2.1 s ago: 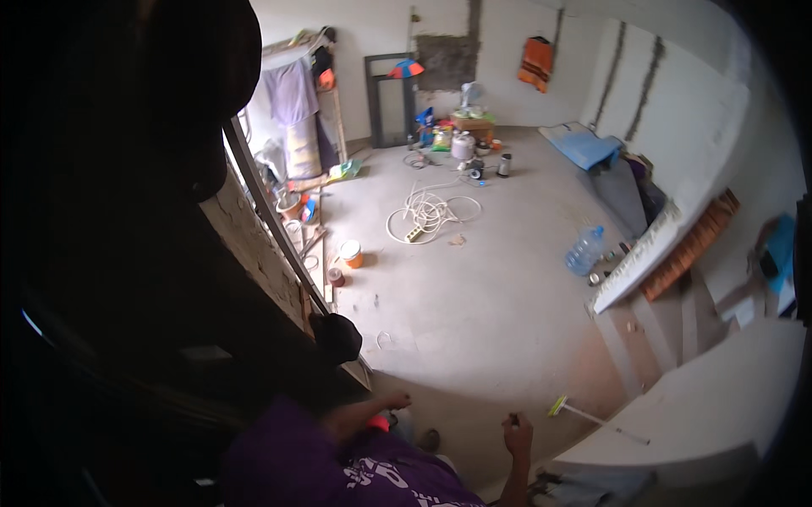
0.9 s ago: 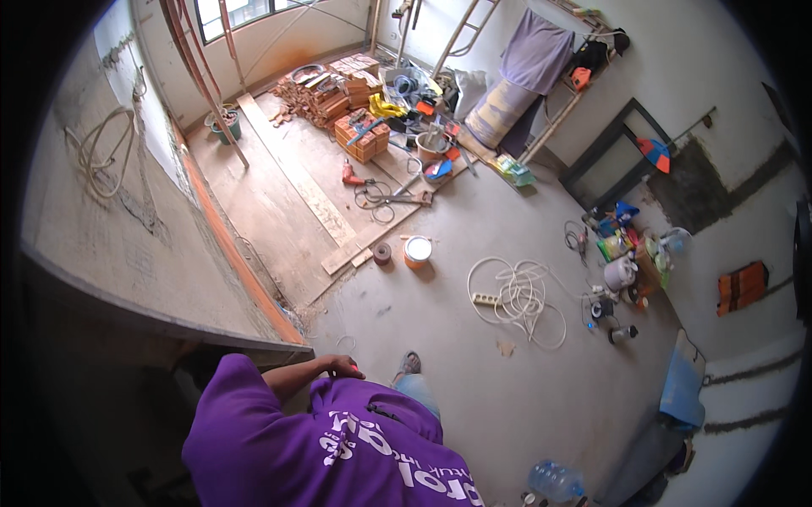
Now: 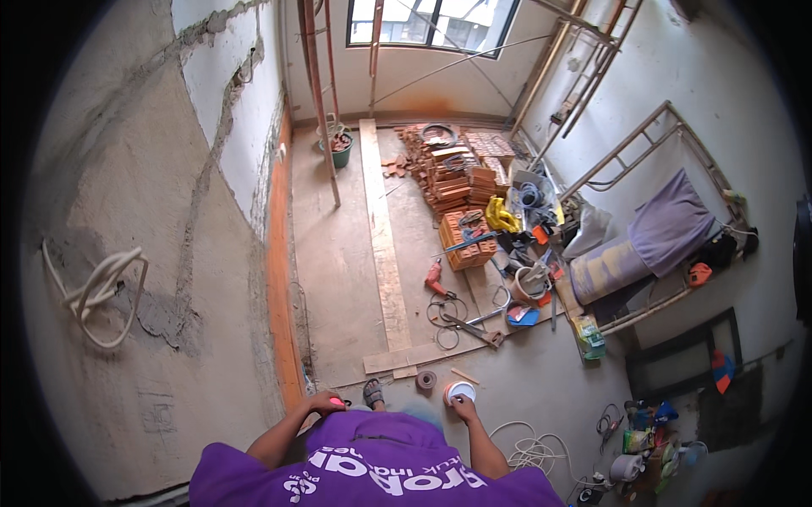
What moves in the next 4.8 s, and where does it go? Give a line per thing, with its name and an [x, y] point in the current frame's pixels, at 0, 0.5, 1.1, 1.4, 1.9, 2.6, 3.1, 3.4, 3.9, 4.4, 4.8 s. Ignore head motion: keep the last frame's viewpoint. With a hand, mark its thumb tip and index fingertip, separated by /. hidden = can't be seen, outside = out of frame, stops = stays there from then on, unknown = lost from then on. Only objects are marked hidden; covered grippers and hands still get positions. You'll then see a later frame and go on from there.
red tape measure: [336, 402] [331, 362] [348, 217] [355, 184] [377, 153] [390, 126] [407, 133] stops
left hand: [348, 411]/[343, 406] [348, 352]/[345, 355] [359, 207]/[352, 210] [370, 175]/[365, 179] [382, 144]/[383, 150] [404, 111]/[400, 121] [420, 118]/[416, 123] [429, 123]/[425, 127] stops
right hand: [453, 398]/[453, 398] [455, 354]/[455, 358] [433, 209]/[433, 214] [444, 244]/[444, 250] [434, 199]/[433, 204] [452, 165]/[450, 170] [435, 195]/[433, 201] [438, 177]/[437, 179] [429, 163]/[424, 167] [433, 158]/[424, 164] [442, 129]/[437, 133]

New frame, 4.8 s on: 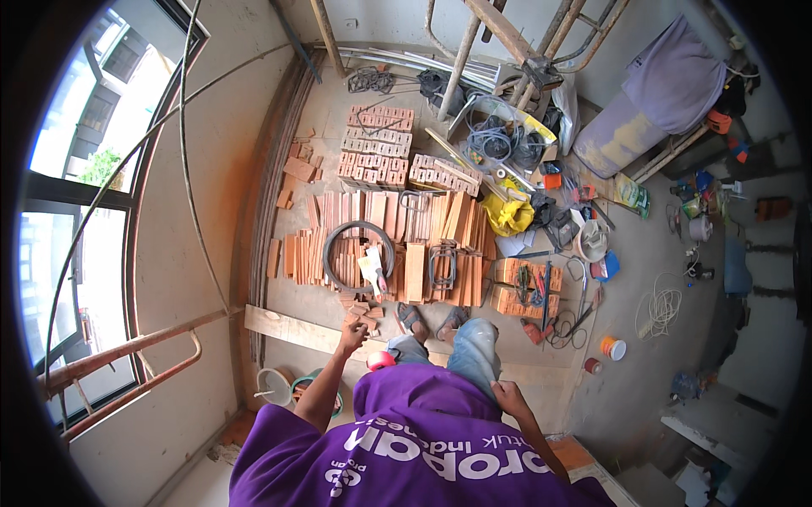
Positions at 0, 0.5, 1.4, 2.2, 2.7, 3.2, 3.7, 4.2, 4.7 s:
thin straight steel rod: hidden hidden [411, 188] [408, 201] [417, 178] [463, 156] [474, 113] [447, 67] [526, 17]
left hand: [368, 323]/[367, 325] [364, 327]/[364, 329] [461, 263]/[462, 243] [466, 260]/[470, 245] [461, 266]/[467, 251] [432, 182]/[433, 171] [415, 115]/[417, 118] [405, 53]/[404, 50] [484, 13]/[491, 9]
right hand: [493, 382]/[499, 392] [530, 352]/[524, 362] [448, 212]/[448, 217] [441, 200]/[440, 202] [443, 181]/[440, 186] [514, 175]/[504, 179] [525, 136]/[510, 135] [374, 324]/[364, 327] [369, 262]/[360, 265]

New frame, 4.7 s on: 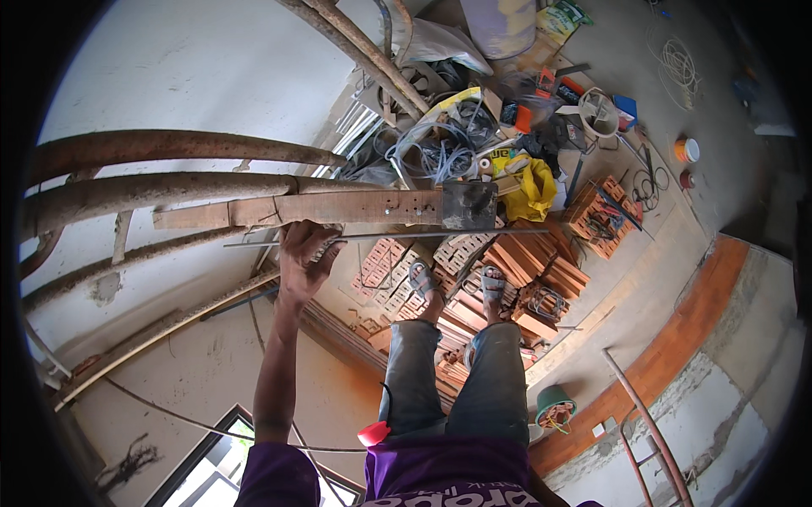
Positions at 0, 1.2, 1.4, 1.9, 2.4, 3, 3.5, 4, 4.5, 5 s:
red tape measure: [374, 433] [374, 433] [374, 433] [396, 436] [410, 442] [361, 448] [477, 379] [464, 375] [494, 342] [495, 359]
thin straight steel rod: [384, 236] [412, 205] [425, 207] [378, 211] stops
left hand: [340, 246]/[335, 235] [333, 205]/[336, 191] [330, 211]/[324, 187] [425, 402]/[406, 377] [427, 446]/[413, 431] [359, 439]/[373, 431] [446, 350]/[453, 327] [456, 344]/[468, 356] [471, 343]/[476, 345] [474, 336]/[480, 338]
right hand: [525, 406]/[522, 409] [518, 430]/[515, 430] [521, 436]/[518, 436] [526, 441]/[523, 440] [545, 448]/[543, 445] [460, 429]/[452, 397] [486, 396]/[467, 342] [481, 367]/[469, 338] [486, 343]/[502, 311] [495, 364]/[486, 326]

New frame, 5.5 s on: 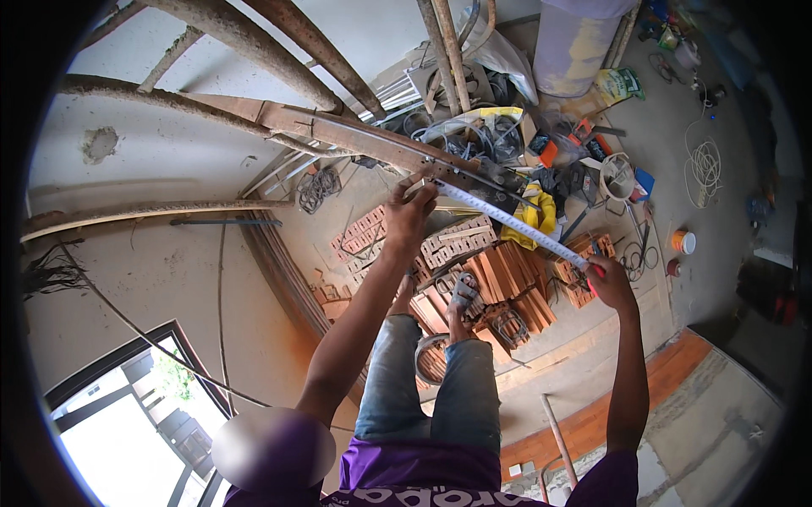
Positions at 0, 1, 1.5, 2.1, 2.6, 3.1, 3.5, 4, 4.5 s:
right hand: [586, 268]/[589, 271] [587, 255]/[589, 253] [589, 257]/[591, 257] stops

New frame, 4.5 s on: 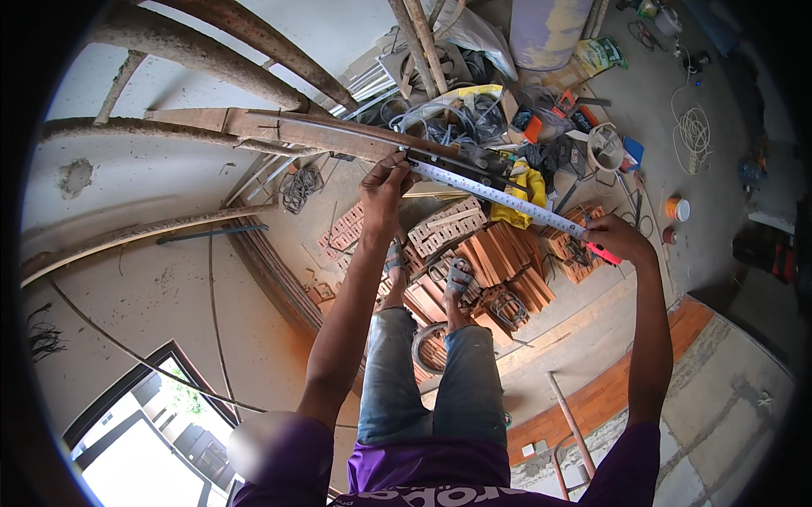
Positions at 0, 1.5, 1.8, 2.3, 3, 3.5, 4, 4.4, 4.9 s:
red tape measure: [603, 251] [602, 250] [602, 251] [599, 254] [488, 311] [357, 291] [182, 134] [205, 120] [202, 118]
thin straight steel rod: [400, 144] [400, 144] [400, 144] [400, 144] [400, 144] [400, 144] [408, 155] [386, 155] [403, 169]
left hand: [405, 164]/[406, 156] [404, 162]/[405, 155] [403, 163]/[404, 158] [402, 161]/[404, 158] [444, 287]/[441, 279] [349, 266]/[370, 264] [199, 135]/[182, 134] [207, 115]/[197, 105] [228, 210]/[242, 207]
right hand: [586, 237]/[585, 241] [585, 238]/[584, 241] [585, 238]/[583, 240] [581, 242]/[582, 246] [482, 280]/[487, 261] [388, 276]/[401, 236] [516, 197]/[522, 171] [505, 194]/[517, 180] [518, 225]/[535, 224]

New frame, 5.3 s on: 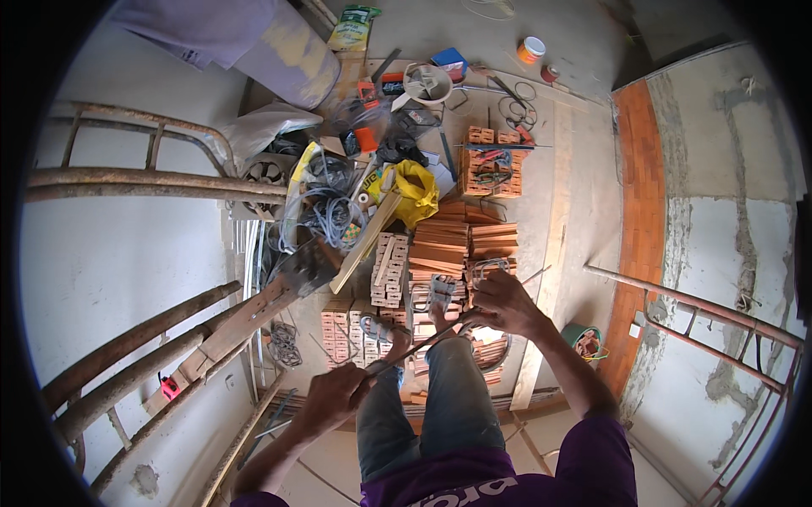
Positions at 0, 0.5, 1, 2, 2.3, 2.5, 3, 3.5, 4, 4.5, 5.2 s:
thin straight steel rod: [412, 350] [238, 260] [252, 272] [234, 299] [201, 329] [194, 324] [183, 302] [173, 323] [222, 325] [279, 273] [246, 334]
dark long-handled rebar bending tool: [499, 146] [499, 146] [499, 146] [499, 146] [499, 146] [499, 146] [497, 150] [494, 151] [505, 140] [530, 242] [498, 318]
left hand: [369, 384]/[363, 374] [269, 249]/[268, 259] [281, 254]/[283, 266] [263, 282]/[264, 283] [256, 307]/[241, 312] [257, 301]/[244, 306] [258, 302]/[256, 307] [245, 328]/[248, 335] [261, 297]/[265, 302] [301, 242]/[298, 247] [242, 332]/[238, 325]
right hand: [470, 319]/[472, 295] [561, 273]/[566, 259] [548, 357]/[552, 353] [540, 236]/[541, 242] [521, 169]/[522, 172] [506, 157]/[506, 158] [486, 153]/[484, 150] [487, 151]/[487, 149] [499, 149]/[499, 136] [519, 222]/[521, 232] [499, 316]/[507, 326]

